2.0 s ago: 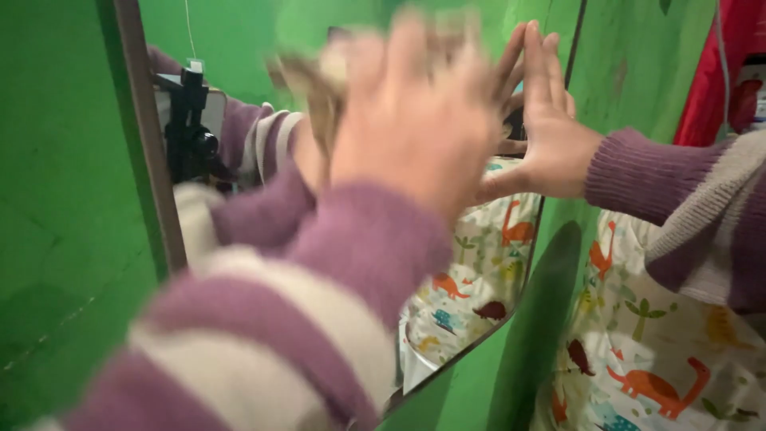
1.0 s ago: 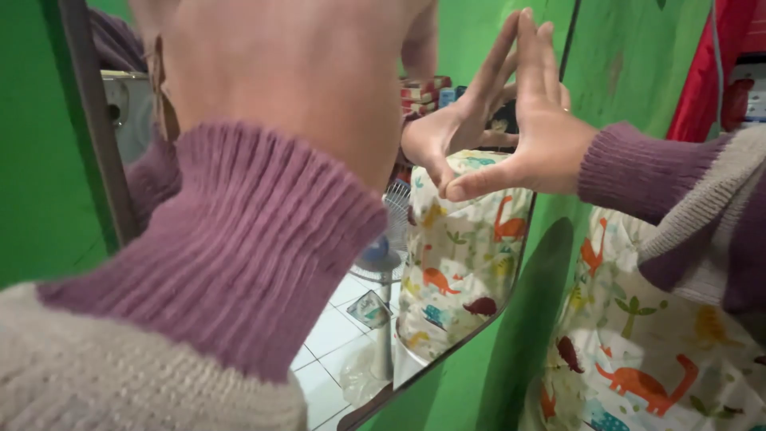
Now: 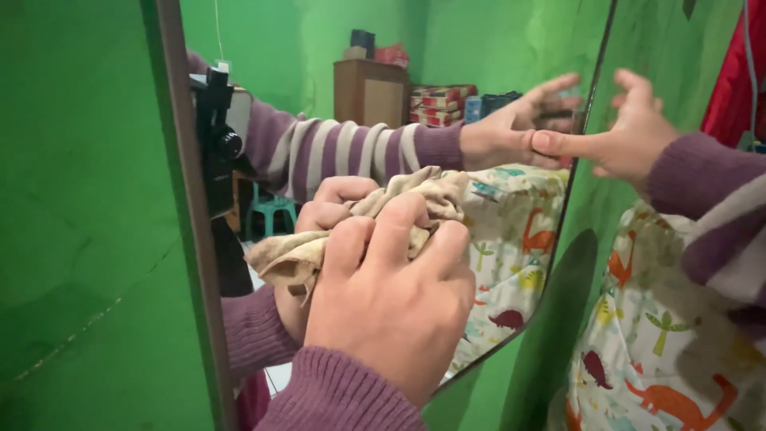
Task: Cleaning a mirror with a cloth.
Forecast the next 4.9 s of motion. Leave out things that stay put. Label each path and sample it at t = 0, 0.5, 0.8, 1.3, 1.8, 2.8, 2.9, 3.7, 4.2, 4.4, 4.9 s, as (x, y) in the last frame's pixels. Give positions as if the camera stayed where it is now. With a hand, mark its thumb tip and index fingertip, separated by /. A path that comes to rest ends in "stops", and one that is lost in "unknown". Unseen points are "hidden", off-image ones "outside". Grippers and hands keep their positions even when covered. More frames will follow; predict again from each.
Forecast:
crumpled beige cloth: (365, 233) (364, 233) (367, 173) (411, 299) (269, 83) (106, 75) (261, 209) (183, 221) (140, 228) (124, 230) (372, 335)
left hand: (450, 286)/(439, 287) (455, 295)/(444, 288) (470, 212)/(463, 225) (463, 374)/(448, 364) (435, 140)/(449, 124) (366, 210)/(376, 199) (351, 264)/(351, 261) unknown
right hand: (548, 142)/(627, 76) (539, 135)/(533, 139) (536, 131)/(531, 129) (545, 137)/(545, 123) (541, 137)/(538, 130) (538, 144)/(540, 132) (536, 143)/(533, 133) (536, 143)/(537, 134) (542, 145)/(554, 131) (542, 143)/(543, 132) (546, 137)/(556, 124)

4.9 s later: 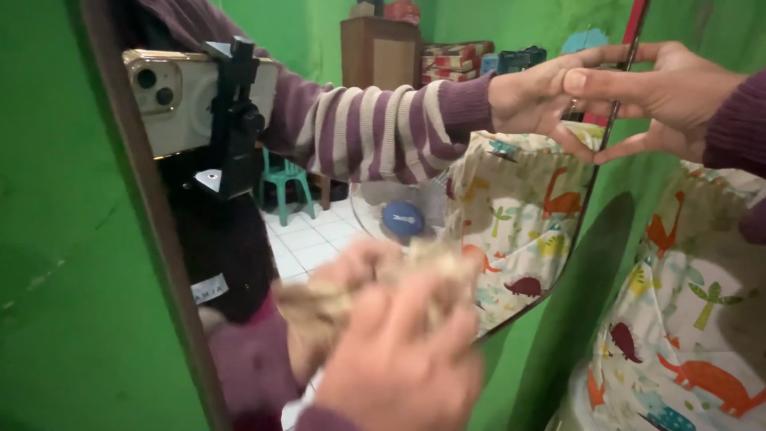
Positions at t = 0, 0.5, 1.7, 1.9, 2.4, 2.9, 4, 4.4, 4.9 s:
crumpled beige cloth: (389, 293) hidden (432, 163) (432, 254) (424, 145) (429, 227) (403, 175) (367, 73) (398, 279)
left hand: (461, 360)/(447, 347) (473, 171)/(462, 127) (498, 215)/(491, 194) (499, 225)/(491, 208) (486, 209)/(481, 203) (498, 273)/(490, 250) (475, 235)/(466, 208) (444, 147)/(436, 137) (406, 299)/(401, 253)
right hand: (581, 82)/(592, 68) (577, 86)/(571, 83) (588, 83)/(588, 74) (582, 82)/(598, 61) (581, 83)/(586, 69) (587, 82)/(602, 66) (576, 92)/(593, 71) (575, 88)/(587, 71) (570, 91)/(600, 69)

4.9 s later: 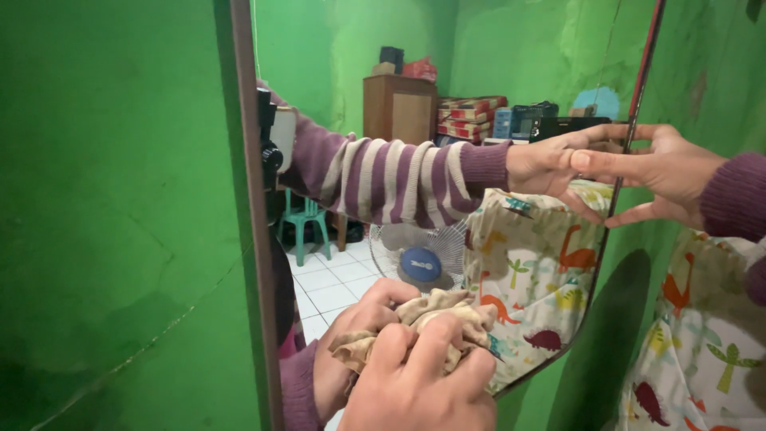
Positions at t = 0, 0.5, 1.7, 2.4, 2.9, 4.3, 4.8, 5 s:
crumpled beige cloth: (425, 333) (387, 64) (401, 289) (401, 353) (401, 393) (376, 353) (372, 360) (378, 355)
left hand: (432, 353)/(428, 307) (464, 153)/(454, 166) (453, 361)/(451, 339) (481, 188)/(472, 159) (448, 423)/(446, 419) (419, 421)/(412, 398) (415, 420)/(406, 401) (408, 406)/(405, 389)
right hand: (582, 158)/(610, 137) (579, 157)/(575, 146) (590, 148)/(590, 143) (591, 151)/(593, 141) (587, 155)/(594, 142) (552, 152)/(561, 138) (543, 163)/(563, 146) (546, 173)/(588, 146)

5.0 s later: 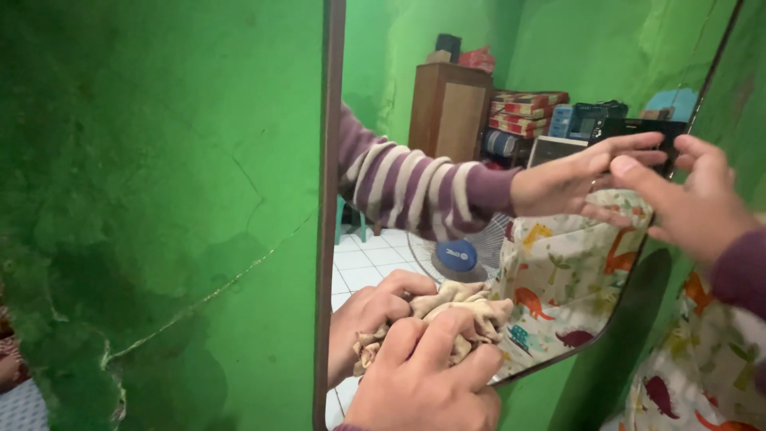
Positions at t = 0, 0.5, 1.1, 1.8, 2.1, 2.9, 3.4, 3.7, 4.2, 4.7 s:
crumpled beige cloth: (440, 327) (450, 311) (478, 300) (608, 206) (517, 200) (521, 198) (516, 202) (564, 115) (606, 121) (512, 167)
left hand: (467, 378)/(465, 361) (495, 363)/(490, 353) (519, 354)/(549, 328) (408, 309)/(430, 296) (414, 304)/(417, 296) (408, 310)/(415, 273) (407, 327)/(416, 263) (406, 328)/(417, 250) (414, 327)/(418, 235) (408, 328)/(413, 238)
right hand: (626, 170)/(675, 145) (517, 294)/(519, 286) (518, 266)/(486, 259) (663, 172)/(634, 172) (485, 264)/(519, 192) (493, 254)/(479, 204) (505, 249)/(498, 199) (563, 137)/(580, 81) (594, 126)/(624, 75) (496, 199)/(513, 151)

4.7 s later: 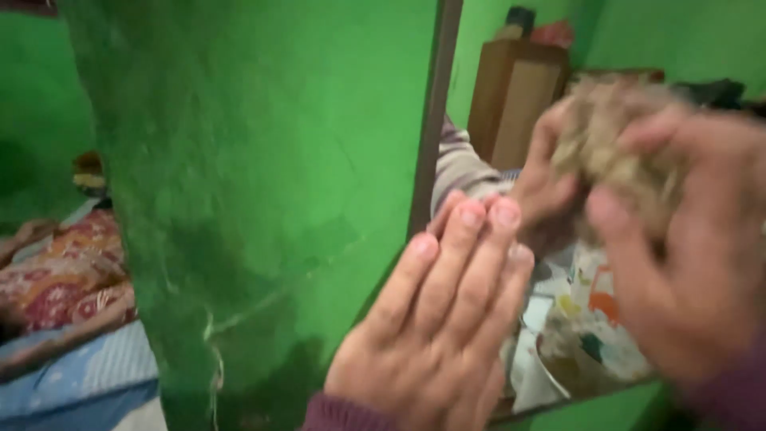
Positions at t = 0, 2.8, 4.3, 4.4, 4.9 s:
crumpled beige cloth: (640, 156) (632, 86) (614, 91) (735, 5) (614, 156)
left hand: (495, 331)/(508, 233) (459, 313)/(474, 221) (477, 302)/(498, 219) (477, 302)/(497, 217) (487, 318)/(504, 224)
right hand: (610, 193)/(648, 136) (634, 101)/(658, 50) (611, 114)/(637, 35) outside (604, 178)/(631, 107)

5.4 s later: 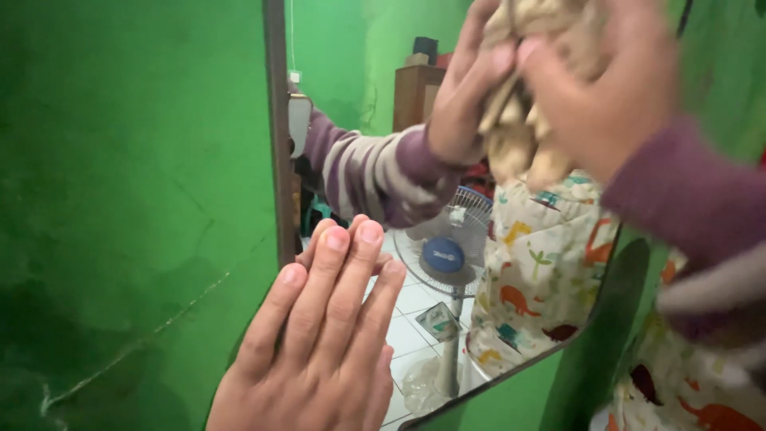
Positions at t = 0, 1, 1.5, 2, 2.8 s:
crumpled beige cloth: (563, 78) (506, 136) (612, 119) (512, 128) (498, 225)
left hand: (380, 338)/(384, 250) (362, 199)/(360, 104) (368, 200)/(355, 88) (371, 203)/(358, 85) (375, 202)/(363, 86)
right hand: (546, 50)/(555, 18) (487, 139)/(494, 82) (599, 100)/(640, 56) (502, 149)/(513, 93) (482, 254)/(493, 195)

